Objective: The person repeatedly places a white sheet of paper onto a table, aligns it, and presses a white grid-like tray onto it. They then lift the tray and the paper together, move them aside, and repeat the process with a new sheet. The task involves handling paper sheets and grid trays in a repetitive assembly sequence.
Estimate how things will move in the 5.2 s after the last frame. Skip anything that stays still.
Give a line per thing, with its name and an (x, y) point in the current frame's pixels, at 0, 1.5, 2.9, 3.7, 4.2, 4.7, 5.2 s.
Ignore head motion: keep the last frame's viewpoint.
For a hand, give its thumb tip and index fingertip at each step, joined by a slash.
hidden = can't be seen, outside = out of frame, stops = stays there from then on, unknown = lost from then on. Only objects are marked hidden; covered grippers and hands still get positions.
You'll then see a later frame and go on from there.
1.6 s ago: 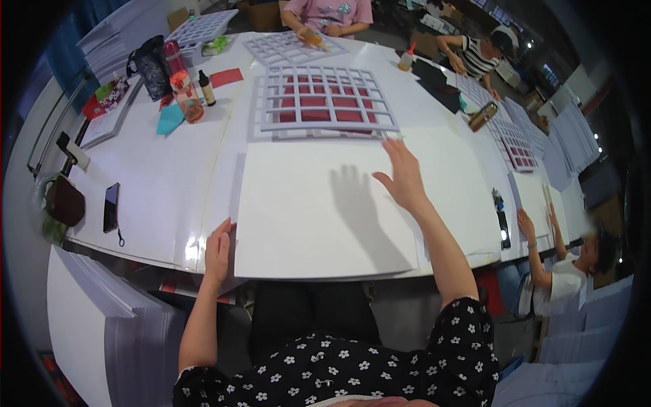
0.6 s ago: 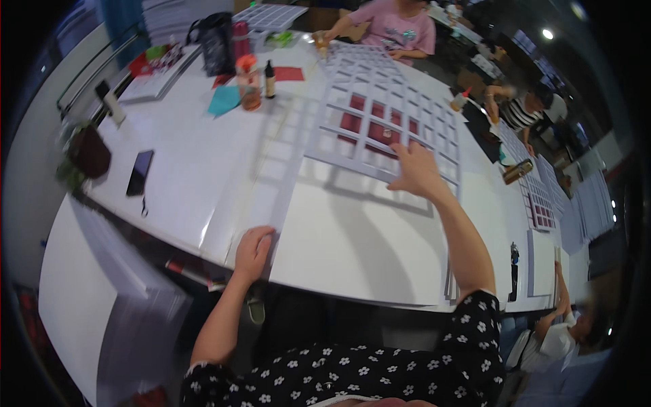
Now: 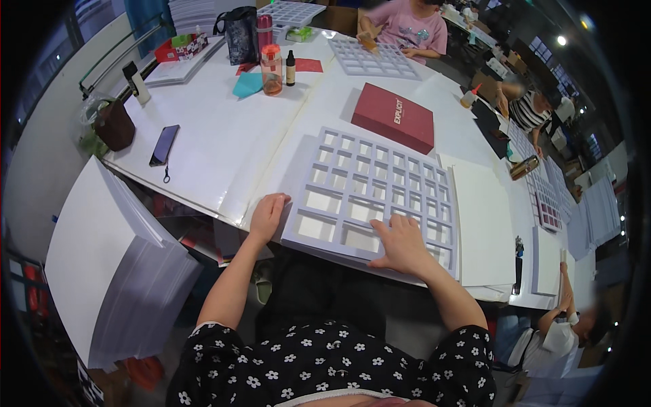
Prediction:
white grid tray: (374, 195) (389, 208) (379, 205) stops
left hand: (280, 199)/(286, 199) (272, 233)/(269, 220) (258, 185)/(249, 172) (254, 183)/(245, 171) (252, 182)/(243, 170) (256, 185)/(247, 173) (264, 191)/(256, 177)
right hand: (372, 264)/(376, 223) (421, 281)/(435, 270) (411, 292)/(433, 277) stops

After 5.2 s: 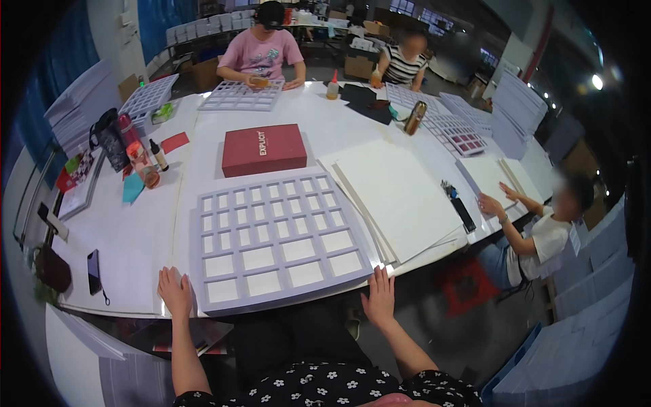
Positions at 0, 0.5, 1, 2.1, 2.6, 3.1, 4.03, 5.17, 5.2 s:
white paper sheet: (397, 195) (397, 195) (395, 194) (404, 206) (373, 212) (266, 219) (270, 236) stops
left hand: (183, 278)/(171, 269) (184, 278)/(172, 269) (184, 279)/(172, 269) (177, 275)/(167, 267) (144, 275)/(143, 266) (154, 266)/(169, 254) (197, 277)/(191, 259) (198, 272)/(191, 253) (198, 273)/(191, 253)
right hand: (363, 296)/(372, 274) (397, 251)/(408, 241) (393, 250)/(405, 249) (429, 270)/(429, 273) (421, 258)/(422, 253) (374, 252)/(369, 242) (361, 261)/(360, 244) (361, 269)/(367, 248) (358, 273)/(364, 252)

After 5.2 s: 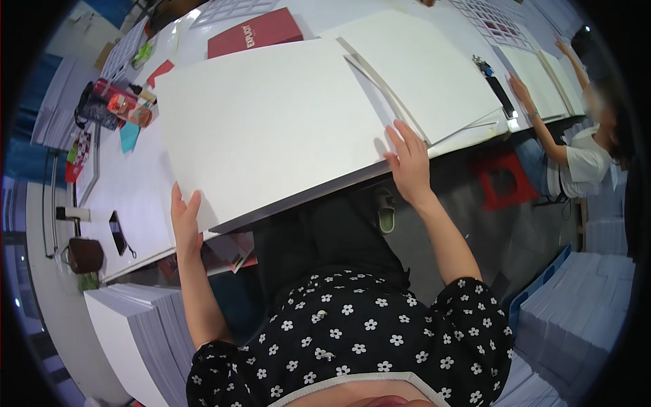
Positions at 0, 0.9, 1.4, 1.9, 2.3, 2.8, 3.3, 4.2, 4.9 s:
white paper sheet: (275, 130) (268, 134) (269, 133) (271, 137) (273, 132) (282, 132) (284, 129) (277, 138) (293, 137)
left hand: (197, 192)/(188, 174) (204, 192)/(194, 176) (210, 193)/(193, 174) (206, 192)/(199, 174) (208, 192)/(200, 177) (202, 196)/(194, 178) (201, 199)/(189, 181) (208, 177)/(201, 162) (202, 120)/(198, 114)
right hand: (380, 158)/(383, 131) (346, 205)/(342, 168) (326, 212)/(306, 186) (325, 207)/(308, 185) (326, 211)/(308, 186) (360, 170)/(374, 140) (336, 99)/(345, 88) (336, 70)/(339, 53) (338, 63)/(339, 50)

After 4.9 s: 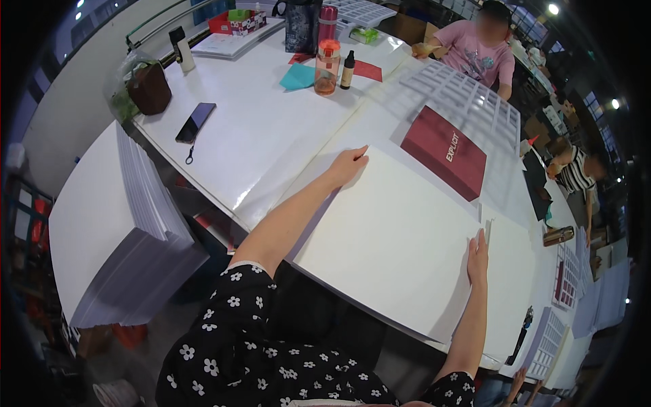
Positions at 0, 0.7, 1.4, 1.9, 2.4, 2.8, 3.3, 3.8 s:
white grid tray: (460, 107) (460, 107) (460, 107) (460, 107) (460, 107) (460, 107) (450, 144) (451, 143)
left hand: (367, 159)/(366, 147) (361, 156)/(362, 146) (366, 159)/(367, 145) (337, 159)/(336, 159) (324, 242)/(322, 202) (306, 227)/(312, 188) (266, 184)/(272, 172) (270, 187)/(276, 176)
right hand: (474, 240)/(483, 230) (398, 195)/(419, 178) (455, 244)/(469, 227) (380, 315)/(405, 283) (330, 312)/(355, 281) (343, 305)/(363, 273) (446, 186)/(458, 149) (446, 177)/(456, 147)

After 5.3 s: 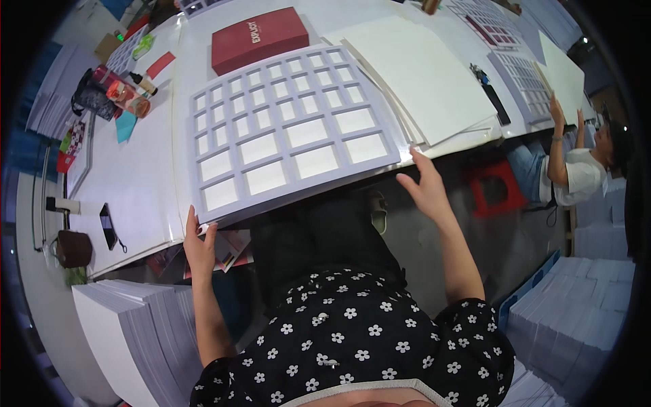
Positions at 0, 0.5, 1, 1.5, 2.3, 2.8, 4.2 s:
left hand: (210, 221)/(193, 206) (214, 222)/(200, 209) (210, 222)/(200, 213) (146, 186)/(177, 144) (151, 163)/(186, 115) (128, 161)/(161, 123) (115, 252)/(124, 212)
right hand: (399, 174)/(412, 147) (385, 170)/(399, 142) (378, 175)/(393, 146) (407, 153)/(416, 118) (205, 255)/(191, 172) (205, 281)/(184, 192) (196, 311)/(155, 251)

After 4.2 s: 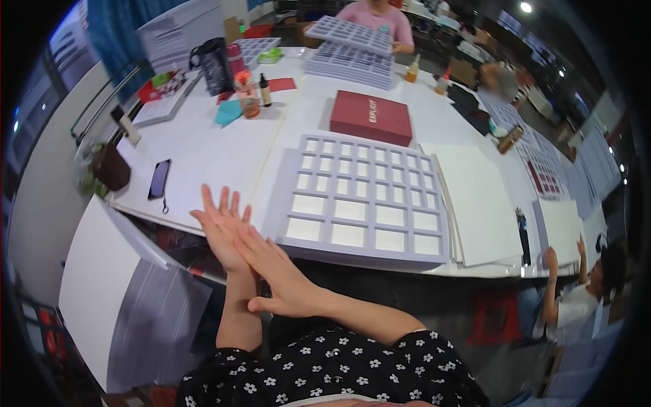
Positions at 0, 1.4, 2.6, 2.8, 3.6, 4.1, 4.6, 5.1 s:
left hand: (191, 210)/(213, 185) (208, 221)/(220, 196) (157, 211)/(170, 200) (167, 212)/(161, 194) (269, 250)/(265, 217) (234, 233)/(247, 221) (208, 222)/(224, 227) (227, 215)/(244, 224)
right hand: (244, 307)/(238, 237) (210, 265)/(212, 211) (224, 317)/(208, 263) (227, 302)/(218, 276) (237, 277)/(237, 221) (278, 251)/(285, 206) (474, 247)/(470, 244) (457, 262)/(470, 259)

